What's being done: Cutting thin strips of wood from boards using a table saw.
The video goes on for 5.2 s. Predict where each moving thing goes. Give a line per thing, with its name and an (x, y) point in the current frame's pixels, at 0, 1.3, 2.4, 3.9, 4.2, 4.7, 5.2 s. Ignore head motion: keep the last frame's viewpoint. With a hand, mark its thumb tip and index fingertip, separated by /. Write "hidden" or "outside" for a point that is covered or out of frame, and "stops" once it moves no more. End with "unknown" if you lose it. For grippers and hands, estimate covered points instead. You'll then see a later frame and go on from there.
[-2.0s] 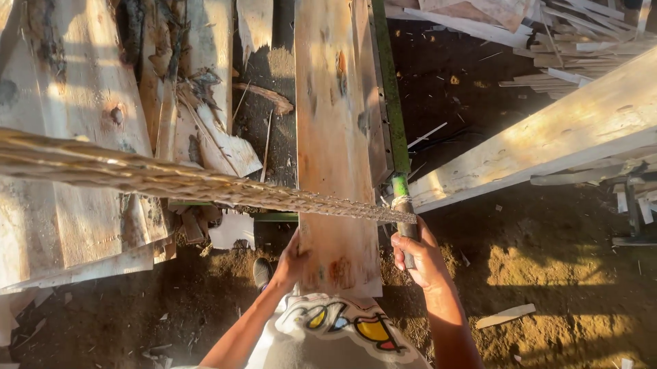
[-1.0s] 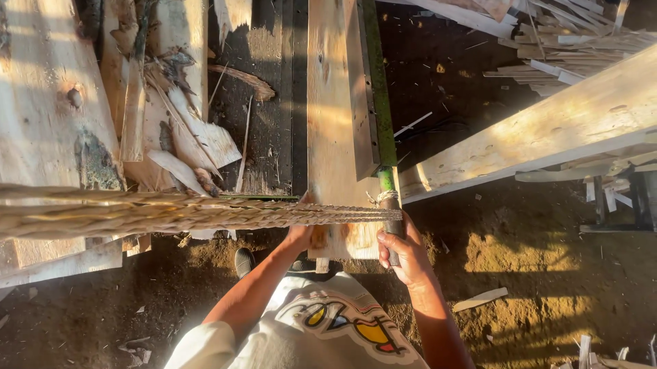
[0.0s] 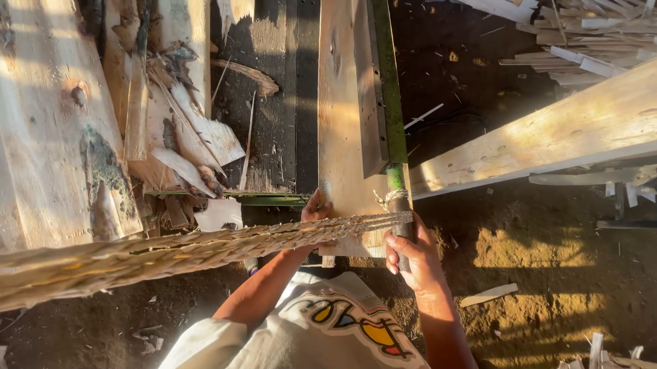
long knotted wood veneer sheet: (342, 123) (304, 141) (268, 131) (10, 233) (69, 240) outside (20, 96)
green cutter blade lever with handle: (386, 103) (391, 109) (388, 86) stops
left hand: (329, 200)/(329, 182) (246, 223)/(243, 206) (229, 229)/(212, 199) outside (58, 274)/(89, 272) outside outside
right hand: (391, 240)/(395, 210) (397, 240)/(400, 209) (301, 222)/(305, 212) (151, 144)/(141, 142) (108, 249)/(113, 248) (228, 166)/(240, 120) (280, 192)/(285, 190)

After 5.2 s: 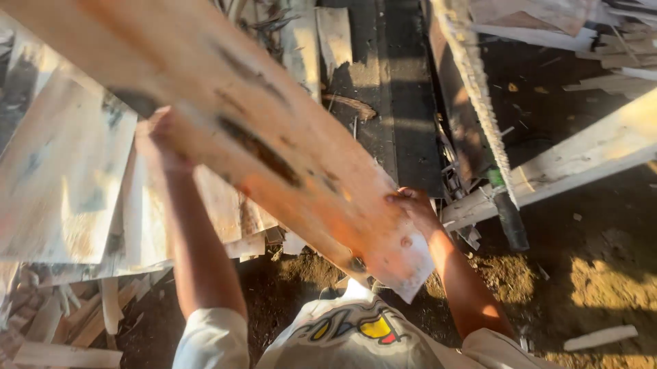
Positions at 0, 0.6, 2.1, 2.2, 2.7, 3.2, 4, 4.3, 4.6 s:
long knotted wood veneer sheet: (231, 118) (405, 132) (408, 125) (406, 127) (407, 130) (407, 133) (406, 142) (406, 144) (403, 136)
green cutter blade lever with handle: (474, 118) (474, 118) (494, 118) (494, 119) (493, 116) (471, 127) (485, 137) (453, 150) (464, 137)
left hand: (166, 115)/(166, 111) (381, 241)/(384, 230) (399, 192)/(393, 184) (397, 190)/(392, 183) (398, 193)/(394, 185) (398, 196)/(393, 188) (398, 190)/(394, 183) stops
right hand: (387, 201)/(389, 200) (426, 198)/(431, 187) (499, 227)/(504, 210) (501, 223)/(503, 204) (506, 218)/(506, 201) (475, 232)/(482, 219) (501, 237)/(501, 214) (450, 254)/(455, 247) (469, 245)/(470, 236)

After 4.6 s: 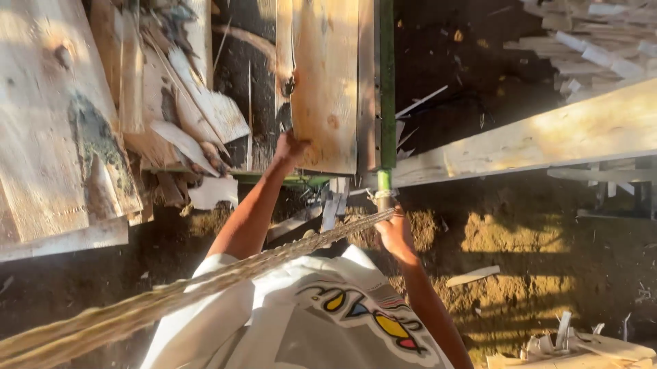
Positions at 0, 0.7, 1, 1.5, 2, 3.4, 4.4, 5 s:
long knotted wood veneer sheet: (321, 74) (321, 58) (323, 85) (335, 84) (322, 59) (326, 92) (331, 64) (319, 71)
green cutter blade lever with handle: (381, 92) (410, 67) (412, 71) (419, 84) (434, 78) (387, 85) (390, 87) (395, 91)
left hand: (310, 140)/(306, 130) (311, 184)/(301, 161) (305, 235)/(298, 213) (311, 222)/(308, 211) (310, 217)/(309, 207) (320, 206)/(313, 188) (321, 153)/(310, 145) (317, 154)/(307, 146)
right hand: (374, 218)/(378, 207) (404, 212)/(406, 199) (404, 217)/(404, 202) (395, 221)/(395, 205) (382, 220)/(387, 196) (373, 217)/(379, 202) (355, 217)/(362, 206) (367, 215)/(379, 199)

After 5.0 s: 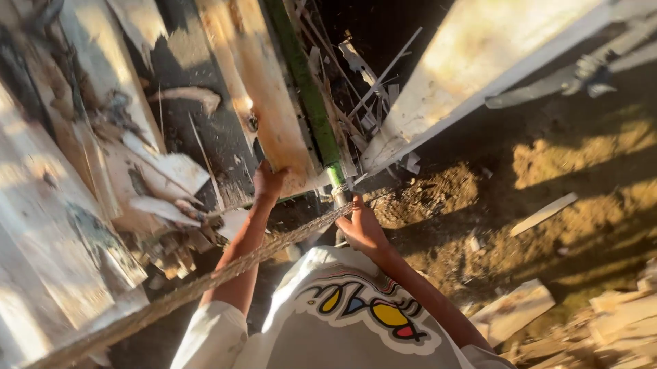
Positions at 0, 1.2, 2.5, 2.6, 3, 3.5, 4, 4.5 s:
long knotted wood veneer sheet: (259, 92) (272, 108) (231, 67) (231, 64) (238, 58) (230, 53) (208, 106) (208, 106)
green cutter blade lever with handle: (306, 92) (316, 108) (278, 69) stops
pale veneer strip with knot: hidden hidden (305, 102) (303, 97) (313, 77) (320, 63) (307, 4) (169, 91)
thin flexible wood sliver: hidden hidden hidden hidden hidden (243, 59) (243, 59) (313, 99)
left hand: (289, 169)/(278, 165) (290, 159)/(270, 150) (298, 172)/(258, 148) (296, 172)/(260, 148) (296, 168)/(262, 146) (301, 162)/(264, 146) (282, 75)/(278, 57) (215, 147)/(213, 140)
right hand: (340, 217)/(351, 196) (346, 204)/(353, 180) (312, 151)/(310, 153) (309, 153)/(307, 155) (319, 171)/(315, 167) (355, 147)/(355, 135) (349, 112)/(358, 83) (354, 120)/(348, 106)

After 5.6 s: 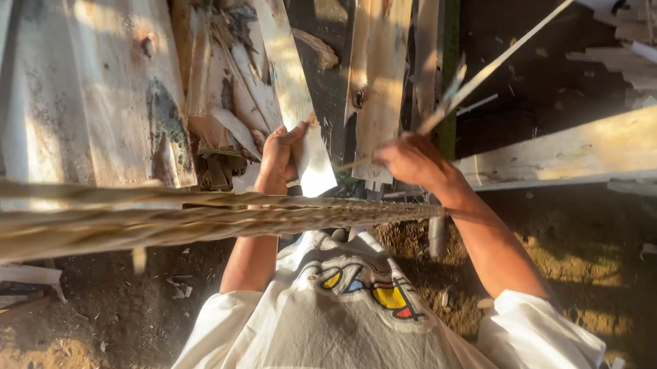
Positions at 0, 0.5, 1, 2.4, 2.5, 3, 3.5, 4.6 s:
long knotted wood veneer sheet: (377, 82) (377, 82) (377, 82) (388, 58) (386, 61) (380, 69) (385, 87) (418, 61)
green cutter blade lever with handle: (439, 87) (439, 87) (439, 87) (442, 79) (441, 81) (446, 78) (449, 72) (457, 64)
pale veneer strip with knot: (291, 82) (295, 50) (312, 33) (251, 88) stops
thin flexible wood sliver: (467, 87) (461, 168) (382, 172) hidden hidden hidden hidden hidden
left hand: (301, 123)/(305, 121) (313, 96)/(318, 98) (333, 58)/(337, 59) (364, 166)/(352, 149) (364, 165)/(352, 149) (349, 162)/(349, 149) (342, 219)/(338, 208) (348, 212)/(344, 193)
right hand: (387, 153)/(384, 161) (393, 204)/(395, 203) (405, 209)/(405, 213) (424, 235)/(431, 201) (420, 233)/(430, 203) (429, 231)/(439, 197) (430, 233)/(439, 192) (427, 233)/(441, 191)

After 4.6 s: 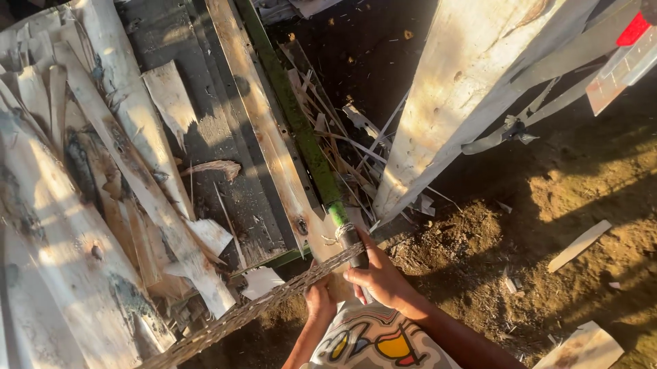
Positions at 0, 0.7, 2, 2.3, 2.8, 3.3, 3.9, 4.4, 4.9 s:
long knotted wood veneer sheet: (272, 144) (278, 157) (308, 161) (307, 163) (310, 170) (309, 171) (296, 176) (290, 181) (267, 162)
green cutter blade lever with handle: (296, 128) (290, 138) (270, 165) (281, 161) (275, 169) (272, 174) (271, 169) (265, 155) (265, 155)
plain narrow veneer strip: hidden hidden hidden hidden hidden hidden (336, 198) (346, 229) (348, 191)
left hand: (325, 273)/(317, 257) (331, 267)/(322, 257) (345, 232)/(341, 230) (345, 234)/(340, 231) (340, 231)/(334, 227) (336, 228)/(333, 228) (319, 236)/(316, 231) (323, 243)/(323, 241) (310, 244)/(312, 242)
right hand: (347, 274)/(349, 226) (351, 270)/(353, 231) (358, 253)/(363, 240) (361, 251)/(366, 230) (360, 250)/(363, 232) (372, 253)/(373, 228) (363, 249)/(369, 235) (363, 229)/(352, 223) (374, 226)/(374, 226)

